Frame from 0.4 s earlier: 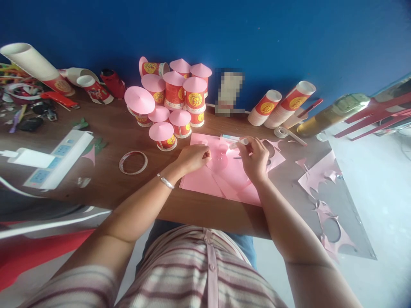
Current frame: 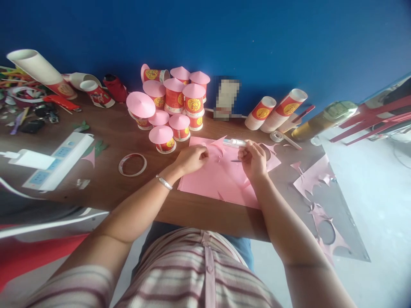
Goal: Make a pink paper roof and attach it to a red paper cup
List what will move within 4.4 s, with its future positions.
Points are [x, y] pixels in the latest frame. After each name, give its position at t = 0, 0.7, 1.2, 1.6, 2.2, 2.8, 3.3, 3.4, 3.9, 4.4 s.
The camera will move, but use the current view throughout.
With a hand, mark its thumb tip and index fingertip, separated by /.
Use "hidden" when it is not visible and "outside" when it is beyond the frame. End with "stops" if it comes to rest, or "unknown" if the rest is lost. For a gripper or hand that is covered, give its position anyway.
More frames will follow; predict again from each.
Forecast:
white glue stick: [237, 143] [227, 145] [229, 146] [227, 142] [225, 142] [241, 138] [233, 142] [232, 143] [230, 144] [229, 145]
left hand: [206, 157]/[207, 158] [228, 149]/[224, 146] [230, 149]/[223, 149] [229, 145]/[219, 146] [227, 140]/[215, 150] [207, 134]/[209, 130] [211, 143]/[209, 142] [215, 141]/[214, 138] [219, 142]/[217, 138] [220, 144]/[219, 137]
right hand: [247, 140]/[245, 145] [238, 148]/[234, 150] [240, 145]/[235, 152] [235, 147]/[236, 145] [234, 149]/[236, 146] [248, 141]/[246, 144] [240, 144]/[238, 146] [238, 145]/[236, 146] stops

